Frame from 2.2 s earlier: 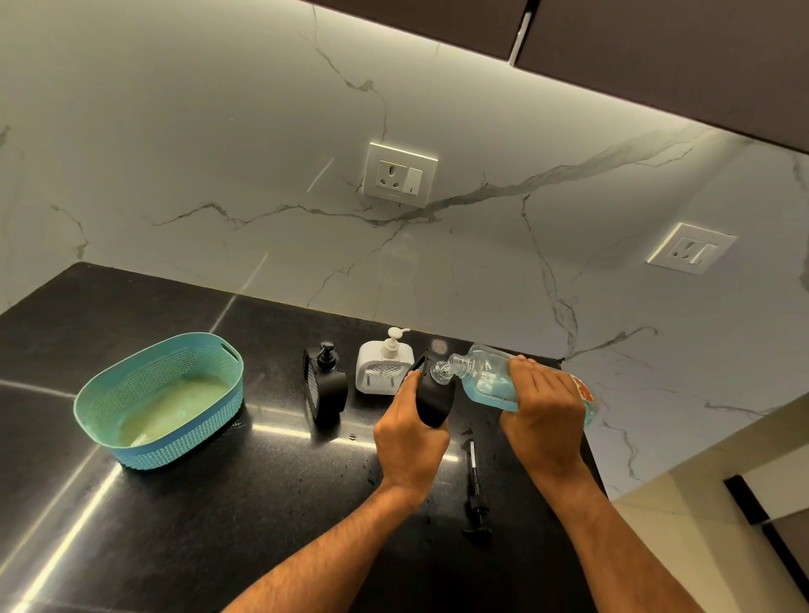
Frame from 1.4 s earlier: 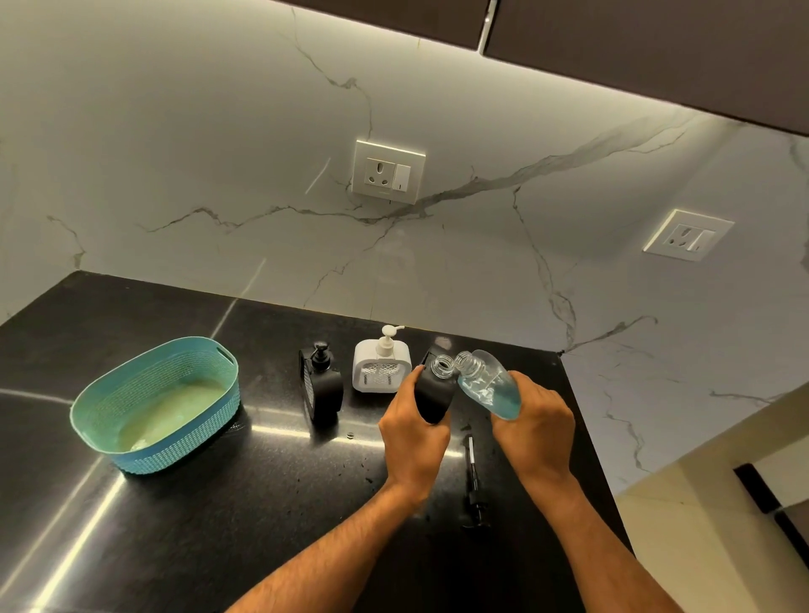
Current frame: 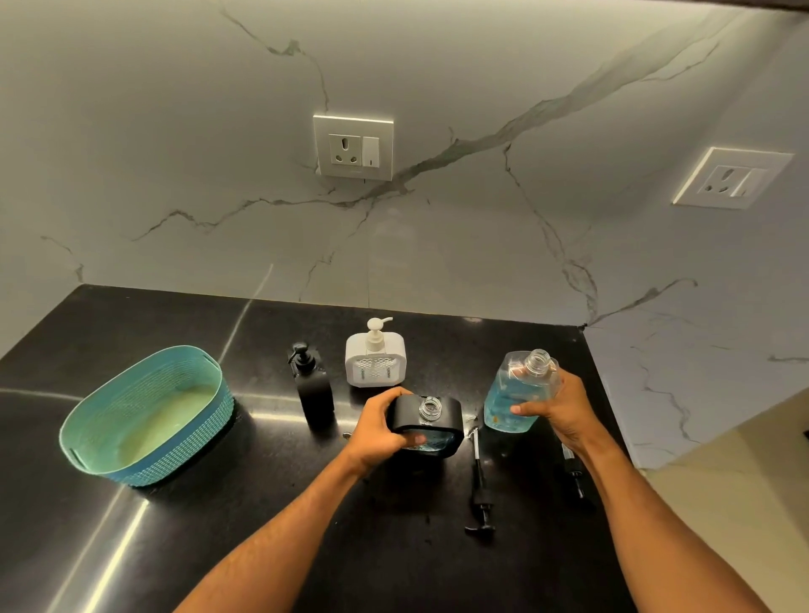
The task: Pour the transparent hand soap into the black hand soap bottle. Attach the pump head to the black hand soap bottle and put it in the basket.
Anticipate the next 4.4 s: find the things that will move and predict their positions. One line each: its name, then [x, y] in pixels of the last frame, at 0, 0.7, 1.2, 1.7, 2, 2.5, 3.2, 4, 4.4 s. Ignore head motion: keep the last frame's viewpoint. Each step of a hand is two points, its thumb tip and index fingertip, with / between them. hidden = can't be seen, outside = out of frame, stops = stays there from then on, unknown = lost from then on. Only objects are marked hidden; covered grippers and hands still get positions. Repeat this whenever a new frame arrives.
black hand soap bottle: [426, 426] [423, 433] [423, 435] [423, 434] [422, 436] [415, 448] [413, 449] [400, 445] [403, 446]
black pump head: [480, 497] [480, 497] [480, 497] [480, 497] [478, 492] [488, 471] [453, 439] [422, 426] [420, 425]
left hand: [422, 439]/[413, 408] [420, 452]/[418, 412] [423, 452]/[416, 409] [421, 450]/[415, 410] [419, 454]/[413, 416] [411, 464]/[406, 426] stops
right hand: [514, 414]/[521, 374] [515, 413]/[522, 372] [522, 418]/[534, 371] [526, 453]/[547, 430] [473, 480]/[494, 474] [477, 488]/[495, 473] [438, 449]/[445, 420] [387, 451]/[421, 419] [406, 450]/[432, 390]

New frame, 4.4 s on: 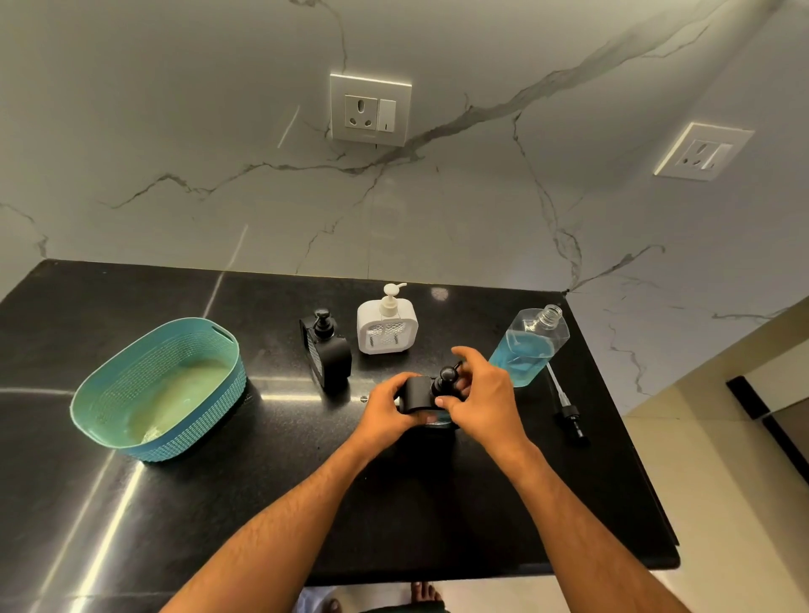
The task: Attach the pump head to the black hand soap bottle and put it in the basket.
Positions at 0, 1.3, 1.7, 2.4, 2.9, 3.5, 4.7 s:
black hand soap bottle: [423, 403] [422, 401] [436, 401] [367, 392] [210, 339] [201, 353] [204, 357]
black pump head: [445, 380] [443, 378] [444, 383] [372, 362] [198, 294] [186, 324] [190, 331]
left hand: [435, 421]/[425, 385] [438, 420]/[428, 383] [431, 420]/[427, 381] [345, 400]/[359, 348] [171, 340]/[166, 289] [172, 356]/[159, 326] [173, 358]/[150, 341]
right hand: [435, 403]/[455, 347] [429, 391]/[443, 378] [455, 419]/[455, 375] [382, 413]/[389, 374] [201, 355]/[222, 328] [181, 370]/[207, 358] [190, 371]/[221, 350]

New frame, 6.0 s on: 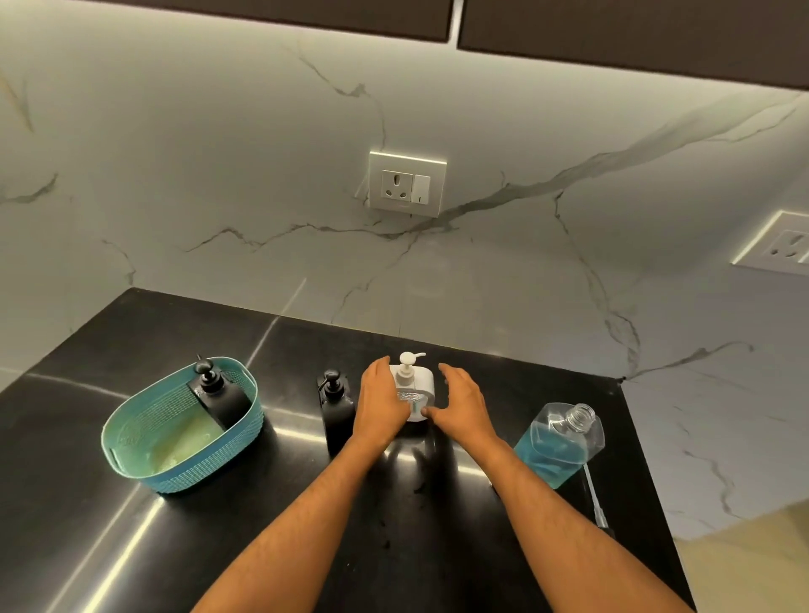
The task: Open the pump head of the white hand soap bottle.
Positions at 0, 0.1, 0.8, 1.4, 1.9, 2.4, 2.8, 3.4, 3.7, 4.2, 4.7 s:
white hand soap bottle: [412, 394] [412, 394] [423, 451] [393, 503] [380, 512] [374, 514] [374, 512] [384, 507] [389, 496] [380, 487] [383, 492]
white pump head: [406, 365] [406, 365] [425, 426] [412, 480] [401, 493] [396, 498] [390, 501] [405, 482] [427, 480] [452, 493] [458, 546]
left hand: [407, 403]/[385, 360] [402, 402]/[386, 364] [432, 471]/[413, 430] [419, 517]/[407, 483] [405, 534]/[395, 494] [399, 536]/[391, 500] [397, 537]/[390, 502] [400, 534]/[388, 483] [397, 518]/[383, 478] [395, 504]/[367, 478] [400, 505]/[368, 481]
right hand: [421, 410]/[442, 364] [420, 409]/[435, 364] [439, 460]/[447, 422] [399, 501]/[419, 456] [385, 521]/[394, 477] [380, 522]/[394, 495] [366, 528]/[384, 480] [388, 500]/[398, 469] [407, 483]/[422, 459] [437, 506]/[449, 495] [442, 554]/[460, 552]

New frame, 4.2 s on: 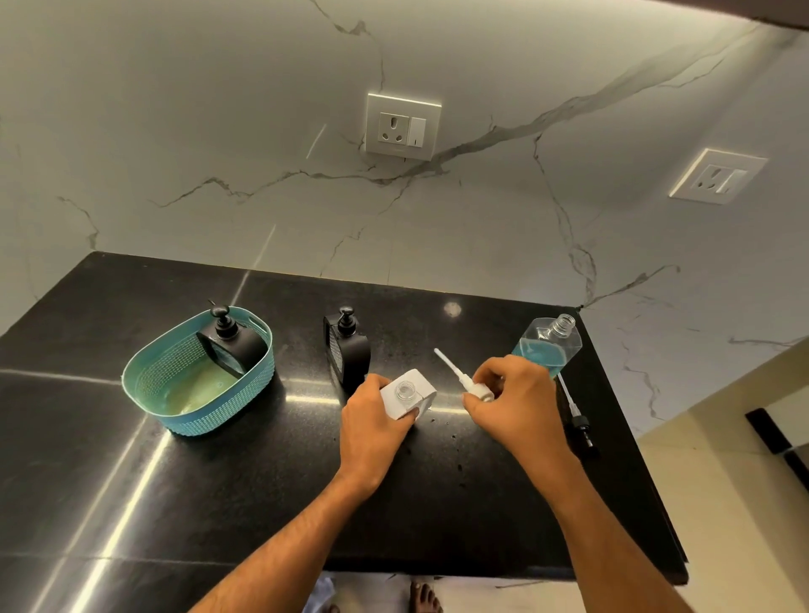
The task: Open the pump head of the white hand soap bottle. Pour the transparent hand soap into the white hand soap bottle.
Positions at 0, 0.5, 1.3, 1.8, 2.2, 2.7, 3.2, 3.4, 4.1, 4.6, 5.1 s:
transparent bottle of blue soap: [545, 350] [545, 350] [545, 350] [545, 350] [542, 354] [543, 355] [544, 356] [545, 346] [515, 344] stops
white hand soap bottle: [406, 398] [407, 403] [404, 402] [432, 366] [466, 351] [478, 343] [470, 346] [462, 344] [441, 346] [432, 350] [425, 350]
white pump head: [475, 387] [471, 441] [469, 445] [471, 452] stops
left hand: [420, 410]/[394, 391] [424, 411]/[394, 395] [415, 420]/[394, 397] [441, 386]/[421, 363] [475, 370]/[456, 344] [488, 361]/[470, 334] [482, 359]/[460, 330] [475, 358]/[453, 330] [453, 356]/[435, 339] [446, 369]/[422, 337] [438, 372]/[412, 335]
right hand: [464, 398]/[474, 387] [458, 450]/[475, 444] [453, 447]/[474, 429] [537, 385]/[577, 365] [536, 373]/[566, 334] [530, 371]/[545, 343] [523, 368]/[545, 349] [525, 358]/[546, 335] [506, 365]/[531, 329] [497, 373]/[520, 333] [496, 373]/[513, 331]

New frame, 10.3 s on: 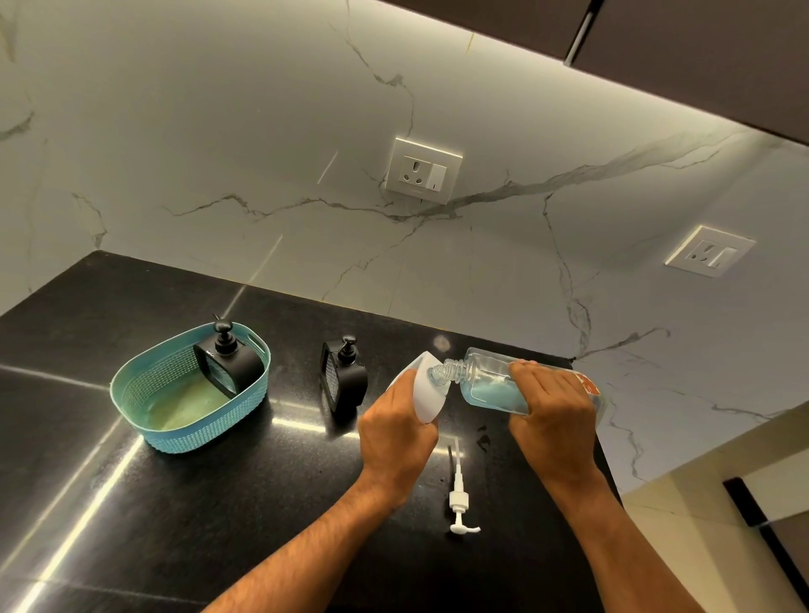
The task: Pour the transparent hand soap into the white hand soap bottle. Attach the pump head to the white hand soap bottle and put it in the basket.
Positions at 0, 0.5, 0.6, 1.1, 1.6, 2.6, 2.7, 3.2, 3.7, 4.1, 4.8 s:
transparent bottle of blue soap: [523, 386] [523, 387] [521, 387] [510, 392] [543, 384] [523, 379] stops
white hand soap bottle: [427, 388] [427, 388] [428, 388] [433, 386] [451, 385] [454, 383] [455, 383] [454, 383] [444, 401] [425, 437] [391, 447]
white pump head: [459, 499] [459, 499] [459, 499] [459, 499] [459, 499] [459, 499] [459, 499] [459, 499] [459, 499] [459, 499] [472, 428]
left hand: [440, 416]/[416, 371] [440, 415]/[417, 371] [441, 416]/[419, 372] [446, 402]/[430, 370] [458, 394]/[444, 361] [452, 393]/[450, 363] [452, 393]/[452, 363] [453, 393]/[453, 363] [444, 412]/[441, 379] [426, 452]/[421, 414] [393, 463]/[389, 424]
right hand: [502, 410]/[519, 369] [504, 410]/[519, 371] [504, 411]/[519, 372] [499, 412]/[519, 382] [525, 397]/[544, 367] [518, 397]/[522, 366] [518, 396]/[522, 365] [518, 399]/[529, 364] [520, 442]/[539, 416] [460, 485]/[481, 476] [462, 440]/[478, 425]

